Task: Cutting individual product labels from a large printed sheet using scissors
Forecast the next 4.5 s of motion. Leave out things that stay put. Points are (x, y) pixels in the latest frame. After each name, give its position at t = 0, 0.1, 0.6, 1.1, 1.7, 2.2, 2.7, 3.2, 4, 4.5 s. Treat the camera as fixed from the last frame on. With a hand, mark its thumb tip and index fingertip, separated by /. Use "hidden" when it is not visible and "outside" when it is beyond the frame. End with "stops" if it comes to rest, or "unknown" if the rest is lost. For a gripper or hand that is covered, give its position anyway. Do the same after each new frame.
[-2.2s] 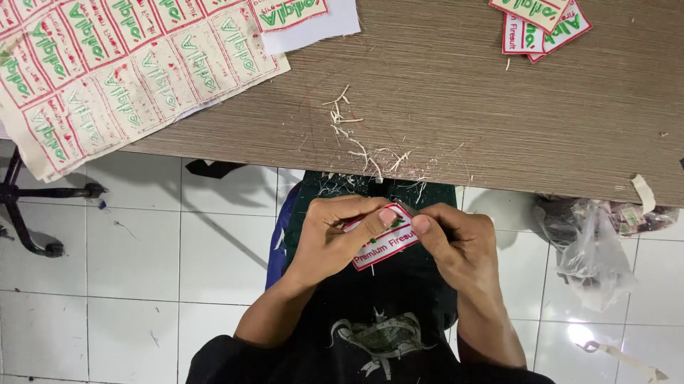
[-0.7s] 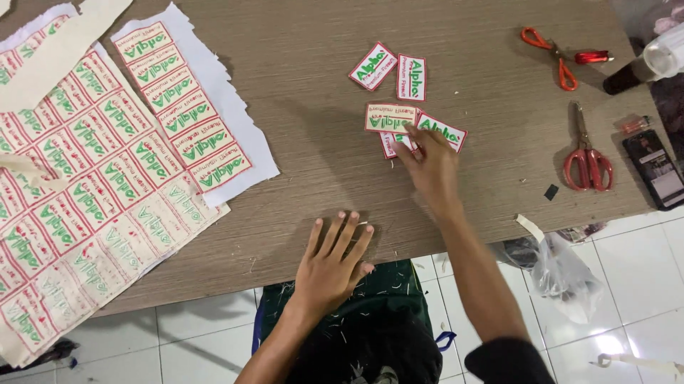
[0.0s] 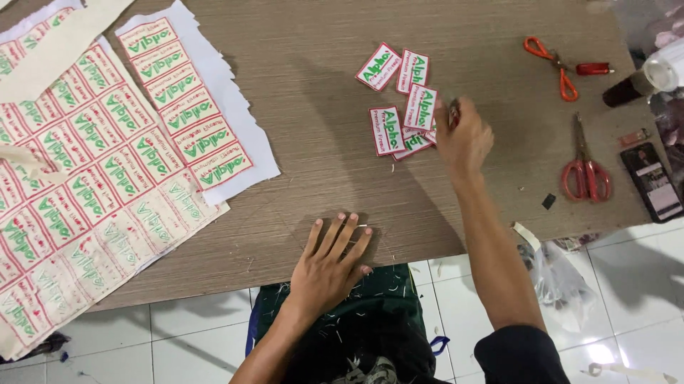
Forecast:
red-bordered Alpha label: (378, 66) (378, 66) (379, 66) (360, 162) (334, 309) (341, 313) (334, 304) (322, 321) (329, 316) (301, 332)
red thread snips: hidden hidden hidden hidden hidden (403, 273) (396, 279) (343, 323) (374, 313) (365, 313)
red-bordered Alpha label: (421, 108) (458, 98) stops
red-bordered Alpha label: (433, 132) (459, 146) (470, 138) stops
left hand: (371, 267)/(373, 230) (372, 267)/(374, 229) (364, 275)/(377, 257) (378, 338)/(390, 296) (350, 312)/(356, 314) (312, 322)/(321, 322) (289, 308)/(288, 285) (300, 321)/(308, 301) (310, 326)/(311, 314) (295, 308)/(303, 295)
right hand: (440, 107)/(452, 121) (404, 125)/(408, 133) (383, 112)/(378, 90) (364, 188)/(357, 176) (336, 302)/(355, 256) (378, 268)/(379, 268) (374, 275)/(376, 280) (329, 326)/(346, 312) (350, 324)/(381, 290) (321, 321)/(325, 340)

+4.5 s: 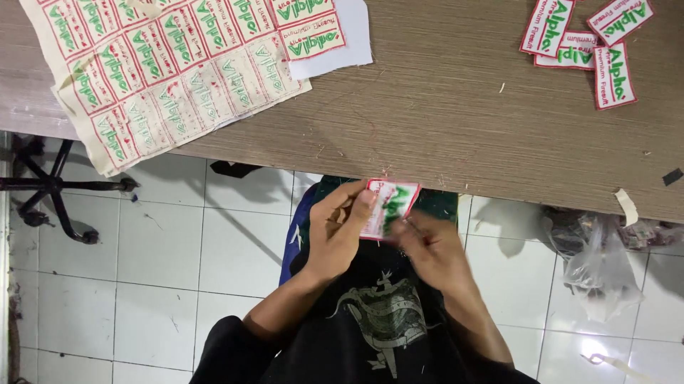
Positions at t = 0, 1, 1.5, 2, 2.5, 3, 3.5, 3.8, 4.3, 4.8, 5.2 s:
red-bordered Alpha label: (389, 210) (384, 238) (376, 214) (362, 197) (369, 203) (371, 203) (375, 203) (376, 205) (384, 212) (382, 210) (381, 219)
red thread snips: (444, 219) (427, 213) (457, 234) (446, 225) (429, 220) (452, 209) (453, 219) (441, 209) (424, 225) (428, 231) (423, 242)
left hand: (372, 195)/(381, 186) (380, 214)/(391, 210) (389, 270)/(383, 203) (383, 209)/(377, 209) (388, 218)/(385, 213) (380, 210)/(375, 219) (376, 221)/(371, 233) (385, 207)/(386, 224) (385, 209)/(380, 237) (385, 209)/(386, 222) (375, 215)/(380, 228)
right hand: (390, 217)/(385, 236) (426, 212)/(427, 203) (413, 213)/(417, 229) (425, 228)/(442, 209) (410, 215)/(425, 210) (429, 231)/(443, 207) (429, 201)/(417, 199) (439, 223)/(443, 201) (406, 220)/(433, 212) (408, 226)/(433, 221) (403, 232)/(427, 229)

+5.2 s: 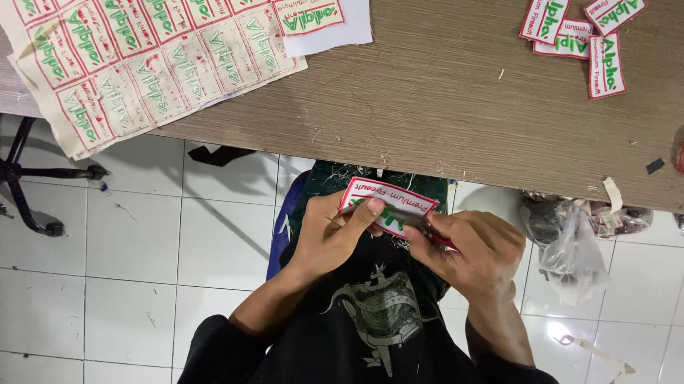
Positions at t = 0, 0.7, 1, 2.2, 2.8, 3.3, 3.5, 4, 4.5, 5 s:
red-bordered Alpha label: (388, 207) (390, 205) (391, 208) (390, 213) (385, 188) (378, 192) (389, 179) (380, 175) (378, 178) (385, 188)
red thread snips: (430, 230) (439, 221) (436, 221) (459, 218) (440, 201) (430, 205) (437, 201) (431, 205) (423, 210) (417, 211)
left hand: (382, 202)/(385, 216) (382, 206)/(387, 208) (379, 207)/(385, 209) (389, 225)/(388, 217) (386, 208)/(386, 188) (354, 170)/(353, 167) (348, 178)/(353, 187) (381, 197)/(380, 188) (377, 199)/(382, 196) (377, 205)/(385, 208)
right hand: (410, 220)/(434, 217) (425, 221)/(444, 206) (423, 220)/(441, 209) (426, 211)/(428, 217) (415, 196)/(406, 207) (408, 201)/(401, 207) (418, 199)/(404, 202) (418, 199)/(407, 195) (403, 208)/(426, 200) (405, 209)/(421, 203)

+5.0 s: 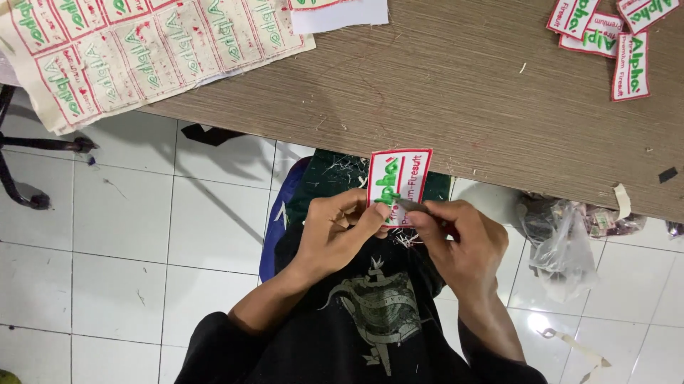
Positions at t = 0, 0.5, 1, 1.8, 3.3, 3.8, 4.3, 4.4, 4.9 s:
red-bordered Alpha label: (397, 188) (393, 189) (393, 197) (384, 201) (385, 208) (392, 212) (376, 222) stops
red thread snips: (427, 213) (432, 222) (440, 227) (436, 211) (433, 225) (504, 185) (448, 210) (442, 210) (435, 214)
left hand: (387, 206)/(394, 209) (386, 210)/(392, 215) (381, 215)/(387, 218) (381, 208)/(373, 226) (388, 215)/(385, 226) (388, 221)/(388, 234) (386, 214)/(378, 230) stops
right hand: (415, 211)/(432, 205) (413, 217)/(436, 207) (417, 232)/(430, 219) (417, 209)/(433, 191) (415, 220)/(433, 212) (466, 161)/(473, 158) (434, 221)/(442, 191) (427, 213)/(442, 190) (420, 214)/(433, 198)

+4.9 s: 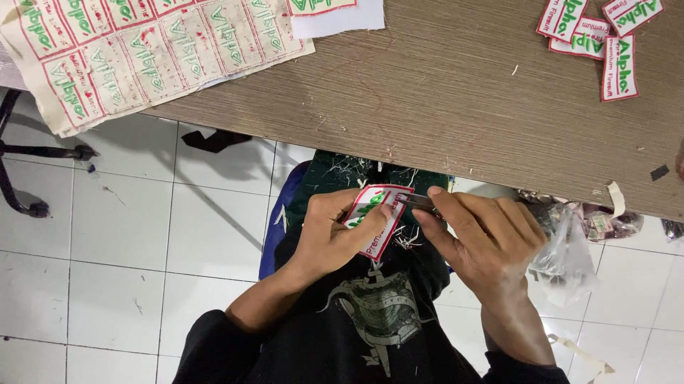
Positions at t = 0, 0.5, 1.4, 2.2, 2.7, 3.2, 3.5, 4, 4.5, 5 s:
red-bordered Alpha label: (377, 220) (374, 228) (398, 242) (387, 228) (389, 228) (368, 194) (365, 215) (377, 226) (380, 228) (378, 231)
red thread snips: (433, 206) (438, 217) (497, 189) (445, 219) (450, 216) (453, 200) (452, 203) (450, 209) (446, 215) (436, 217)
left hand: (386, 208)/(377, 227) (384, 213)/(372, 239) (403, 242)/(402, 242) (396, 222)/(394, 234) (391, 208)/(395, 211) (394, 225)/(385, 192) (396, 207)/(381, 221) (401, 221)/(404, 212) (403, 225)/(406, 219) (408, 232)/(403, 233)
right hand: (419, 207)/(431, 190) (421, 215)/(433, 200) (461, 172)/(450, 176) (429, 221)/(444, 211) (423, 205)/(422, 218) (422, 188)/(410, 199) (445, 200)/(416, 201) (438, 204)/(441, 217) (428, 208)/(431, 226) (419, 213)/(422, 229)

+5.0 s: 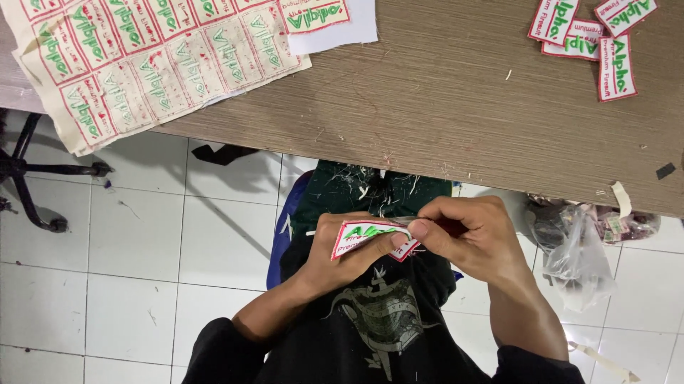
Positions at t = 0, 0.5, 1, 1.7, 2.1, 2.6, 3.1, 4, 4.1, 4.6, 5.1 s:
red-bordered Alpha label: (373, 238) (375, 228) (387, 201) (384, 256) (384, 256) (386, 259) (388, 260) (384, 253) (386, 253) (377, 242) (372, 241)
red thread snips: (430, 223) (437, 222) (449, 198) (418, 219) (413, 219) (428, 228) (424, 225) (438, 228) (440, 228) (451, 223) (443, 225)
left hand: (402, 238)/(397, 239) (390, 238)/(377, 248) (354, 219)/(350, 172) (376, 225)/(375, 235) (376, 226)/(378, 237) (379, 228)/(386, 234) (379, 228)/(387, 234) (378, 221)/(369, 240) (378, 222)/(375, 238) (361, 212)/(369, 229) (362, 212)/(367, 231)
right hand: (413, 219)/(417, 234) (406, 220)/(411, 222) (417, 195)/(419, 206) (414, 223)/(413, 214) (413, 223)/(413, 219) (425, 228)/(425, 226) (428, 229)/(427, 223) (435, 236)/(442, 234) (437, 230)/(446, 233) (438, 230)/(463, 212) (432, 225)/(452, 213)

